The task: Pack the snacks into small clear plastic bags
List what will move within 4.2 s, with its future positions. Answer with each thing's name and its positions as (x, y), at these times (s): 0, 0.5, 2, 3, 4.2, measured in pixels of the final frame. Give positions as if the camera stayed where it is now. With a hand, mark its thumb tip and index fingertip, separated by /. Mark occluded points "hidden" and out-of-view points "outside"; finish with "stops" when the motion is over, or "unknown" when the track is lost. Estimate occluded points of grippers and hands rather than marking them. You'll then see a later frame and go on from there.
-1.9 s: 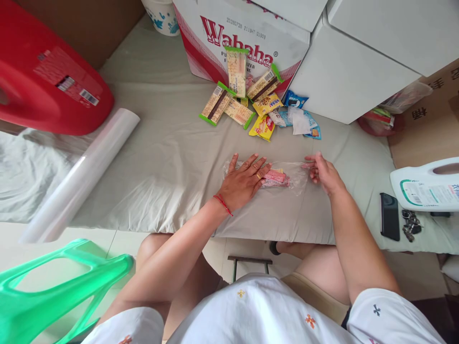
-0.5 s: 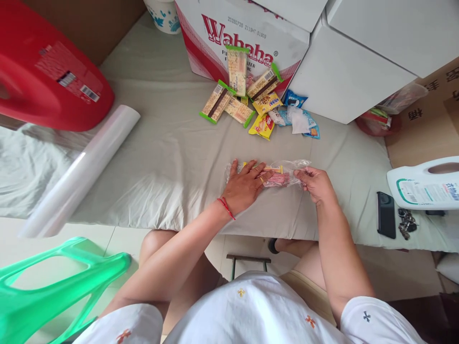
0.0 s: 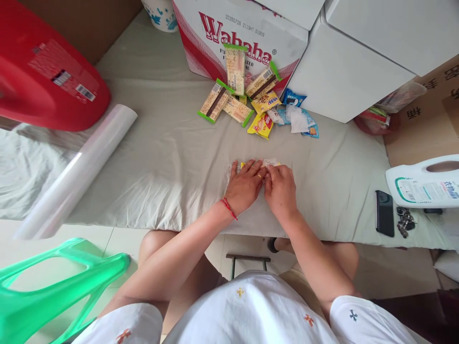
pink snack packets: (265, 170) (273, 171) (268, 173) (255, 175) (267, 169)
clear plastic wrapping: (271, 163) (278, 170) (273, 167) (235, 176) (270, 165)
left hand: (261, 178)/(267, 168) (261, 180)/(273, 169) (263, 175)/(270, 169) (227, 174)/(225, 174) (261, 178)/(263, 167)
right hand: (268, 175)/(261, 168) (255, 194)/(254, 172) (262, 195)/(275, 172) (253, 190)/(255, 169) (276, 184)/(264, 177)

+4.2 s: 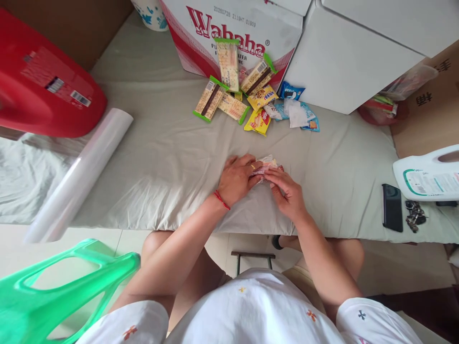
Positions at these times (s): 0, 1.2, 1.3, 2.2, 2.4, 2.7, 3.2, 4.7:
pink snack packets: (266, 166) (262, 176) (262, 176) (264, 176) (266, 176) (268, 175) (266, 176) (269, 173)
clear plastic wrapping: (269, 162) (262, 180) (262, 180) (265, 179) stops
left hand: (261, 175)/(263, 165) (258, 177)/(262, 158) (259, 178)/(264, 160) (262, 185)/(263, 164) (264, 189)/(263, 164) (262, 180)/(264, 165) (262, 181)/(264, 164) (259, 170)/(252, 141)
right hand: (275, 181)/(263, 174) (265, 164)/(261, 165) (265, 164)/(261, 164) (268, 181)/(265, 164) (278, 181)/(276, 164) (277, 181)/(275, 163) (283, 182)/(278, 178) (271, 184)/(272, 169)

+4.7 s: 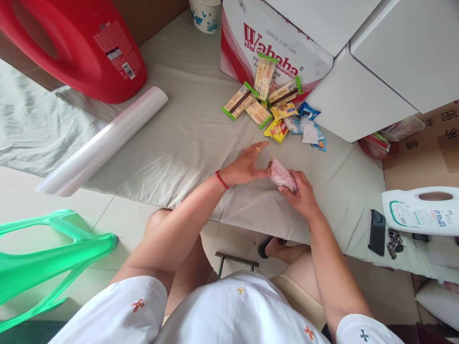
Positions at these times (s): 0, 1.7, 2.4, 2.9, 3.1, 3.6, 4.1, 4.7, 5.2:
pink snack packets: (283, 176) (389, 145) stops
clear plastic wrapping: (284, 178) (391, 145) (391, 145) (391, 145) (391, 145) hidden hidden hidden hidden
clear plastic bag: (310, 132) (310, 132) (310, 132) (310, 132) (310, 132) (316, 133) (298, 178) stops
folded white plastic bag: hidden hidden hidden hidden (309, 133) (315, 131) (281, 165) (279, 147) (279, 147)
left hand: (275, 171)/(271, 145) (270, 159)/(270, 160) (262, 170)/(266, 168) (262, 173)/(267, 175) (262, 171)/(262, 172) (266, 168)/(269, 169) (281, 158)/(273, 162) (293, 188)/(286, 188) (287, 184)/(283, 183)
right hand: (281, 186)/(283, 174) (328, 168)/(325, 174) (368, 156)/(367, 160) (349, 157)/(343, 161) (320, 158)/(316, 157) (314, 142)/(312, 143) (299, 181)/(298, 183) (303, 182)/(296, 185) (304, 183)/(301, 186)

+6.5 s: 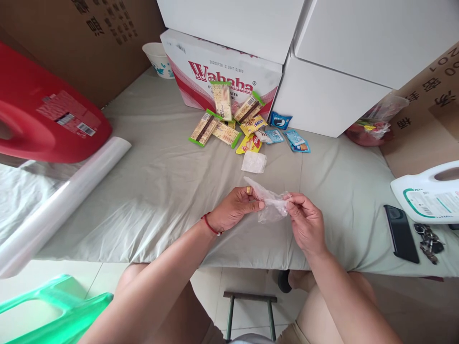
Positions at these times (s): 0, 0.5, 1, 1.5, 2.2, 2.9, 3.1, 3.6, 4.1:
clear plastic bag: (270, 202) (276, 202) (277, 192) (281, 199) (269, 199) (259, 199) (263, 200) (288, 199) (275, 196)
left hand: (267, 205)/(261, 203) (272, 217)/(262, 213) (253, 200)/(248, 196) (267, 205)/(261, 191) (248, 182)/(248, 189) (243, 177)/(241, 189) (254, 183)/(248, 193) (268, 212)/(262, 208) (248, 176)/(237, 181)
right hand: (288, 204)/(286, 204) (285, 202)/(284, 206) (295, 196)/(295, 195) (294, 196)/(292, 201) (294, 195)/(291, 200) (268, 208)/(276, 198) (286, 199)/(285, 203) (335, 188)/(335, 190) unknown

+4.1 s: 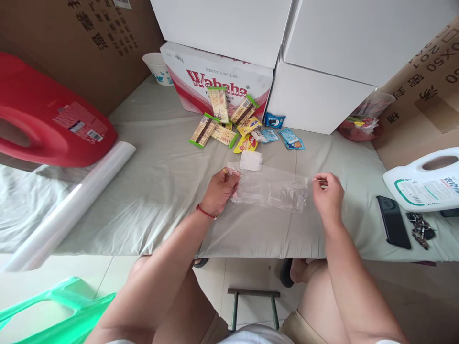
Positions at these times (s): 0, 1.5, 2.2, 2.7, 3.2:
clear plastic bag: (271, 190) (269, 190) (264, 183) (269, 180) (264, 186)
left hand: (245, 172)/(235, 178) (237, 192)/(236, 169) (240, 178)/(223, 155) (250, 181)/(251, 197) (259, 193)/(257, 205)

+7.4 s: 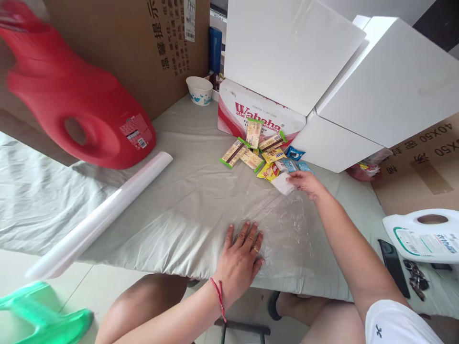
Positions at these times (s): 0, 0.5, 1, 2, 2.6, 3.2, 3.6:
clear plastic bag: (280, 234) (280, 234) (280, 234) (280, 234) (280, 234) (280, 234) (268, 236)
folded white plastic bag: (283, 183) (302, 158) stops
green-edged cracker packets: (247, 158) (247, 158) (254, 166) (280, 184) (270, 215) (267, 217) (265, 217)
left hand: (264, 258)/(263, 235) (264, 258)/(263, 235) (265, 258)/(264, 235) (264, 257)/(263, 235) (259, 253)/(255, 224) (259, 223)/(257, 219) (246, 189)/(231, 174)
right hand: (285, 179)/(288, 180) (265, 166)/(264, 163) (267, 175)/(268, 166) (276, 199)/(279, 187) (275, 229)/(272, 213) (275, 215)/(274, 200) (279, 193)/(282, 189)

